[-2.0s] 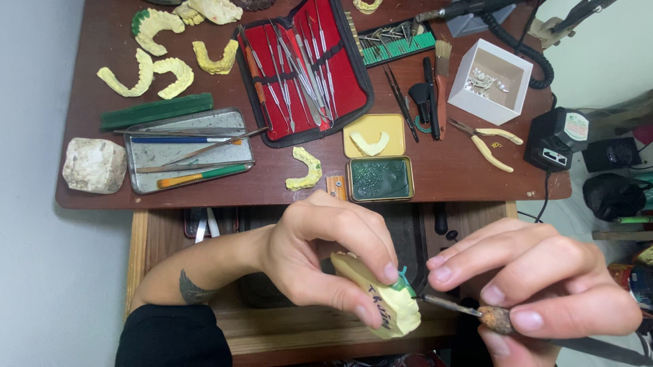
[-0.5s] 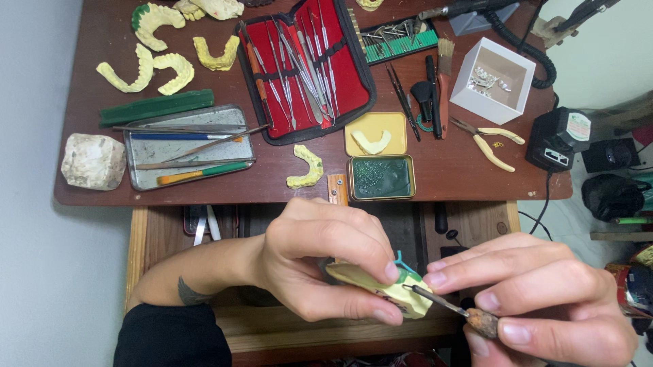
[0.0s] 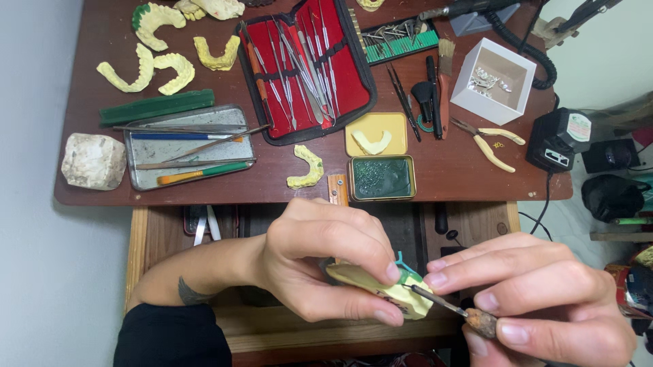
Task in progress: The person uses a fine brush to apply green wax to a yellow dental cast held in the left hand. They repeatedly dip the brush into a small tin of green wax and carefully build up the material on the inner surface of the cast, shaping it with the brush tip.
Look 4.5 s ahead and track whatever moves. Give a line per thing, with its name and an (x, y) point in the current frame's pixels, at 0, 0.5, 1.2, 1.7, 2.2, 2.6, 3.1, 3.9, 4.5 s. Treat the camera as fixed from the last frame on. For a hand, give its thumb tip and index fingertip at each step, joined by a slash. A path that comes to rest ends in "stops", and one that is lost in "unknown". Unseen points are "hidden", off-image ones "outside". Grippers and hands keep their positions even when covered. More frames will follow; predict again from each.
left hand: (399, 321)/(391, 275) (399, 321)/(391, 275) (397, 323)/(392, 277) (397, 323)/(391, 277) (398, 323)/(392, 277) (397, 325)/(391, 278) (398, 326)/(392, 279) (389, 314)/(377, 279) (340, 231)/(316, 189)
right hand: (468, 338)/(507, 331) (465, 337)/(504, 330) (466, 340)/(504, 334) (465, 340)/(504, 335) (464, 342)/(504, 337) (465, 341)/(505, 336) (468, 345)/(508, 337) (491, 203)/(516, 185) (392, 165)/(389, 162)

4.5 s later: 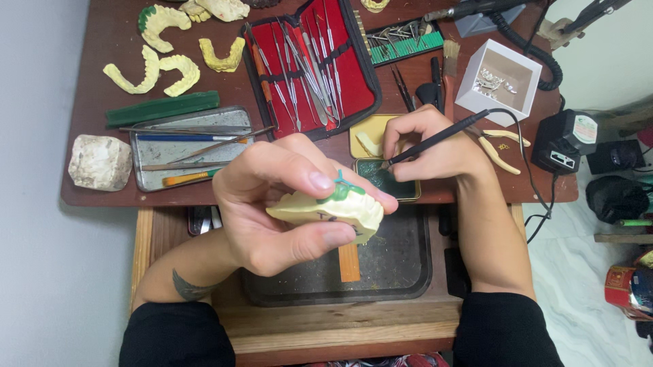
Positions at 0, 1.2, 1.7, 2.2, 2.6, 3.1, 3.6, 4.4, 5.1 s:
left hand: (346, 234)/(322, 192) (362, 130)/(359, 99) (361, 123)/(357, 95) (359, 118)/(361, 91) (358, 123)/(360, 96) (360, 125)/(362, 97) (360, 126)/(364, 98) (356, 140)/(363, 105) (370, 282)/(398, 209)
right hand: (396, 167)/(393, 163) (392, 168)/(387, 160) (393, 167)/(391, 163) (394, 168)/(391, 164) (394, 167)/(390, 163) (394, 167)/(391, 164) (394, 167)/(391, 164) (407, 162)/(405, 158) (533, 268)/(566, 259)

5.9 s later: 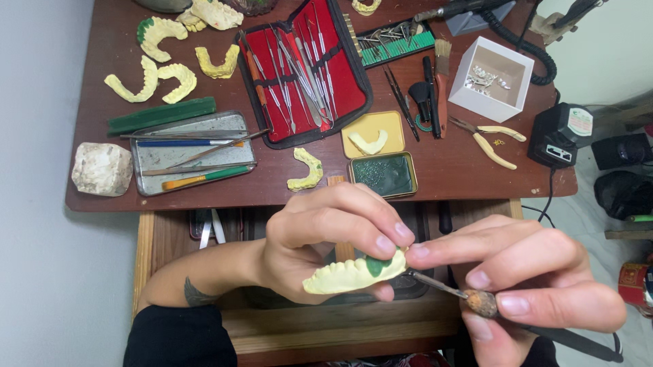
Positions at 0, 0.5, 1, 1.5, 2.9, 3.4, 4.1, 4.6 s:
right hand: (479, 305)/(518, 306) (471, 306)/(509, 312) (463, 304)/(503, 315) (460, 308)/(503, 316) (455, 313)/(502, 325) (451, 313)/(499, 326) stops

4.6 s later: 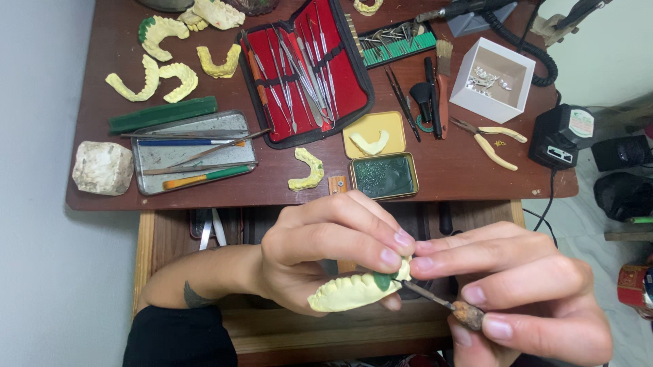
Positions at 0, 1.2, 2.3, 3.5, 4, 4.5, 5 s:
left hand: (398, 303)/(391, 261) (400, 302)/(393, 263) (400, 306)/(389, 266) (399, 309)/(390, 266) (398, 312)/(391, 264) (385, 321)/(394, 255) (368, 320)/(390, 255)
right hand: (458, 313)/(504, 326) (458, 318)/(507, 329) (466, 321)/(511, 330) (461, 323)/(507, 332) (473, 340)/(516, 333) (474, 331)/(520, 331) (500, 340)/(548, 324)

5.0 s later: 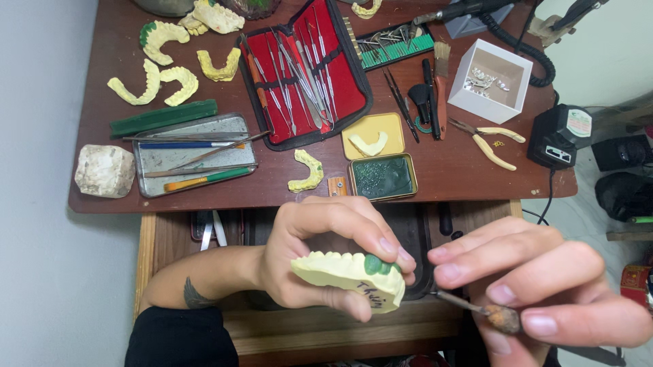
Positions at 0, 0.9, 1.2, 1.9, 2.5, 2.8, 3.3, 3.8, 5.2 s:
left hand: (363, 319)/(384, 254) (326, 277)/(337, 211) (326, 278)/(337, 214) (328, 262)/(342, 199) (329, 266)/(343, 202) (332, 266)/(343, 202) (335, 257)/(345, 198) stops
right hand: (494, 337)/(540, 321) (392, 170)/(386, 166) stops

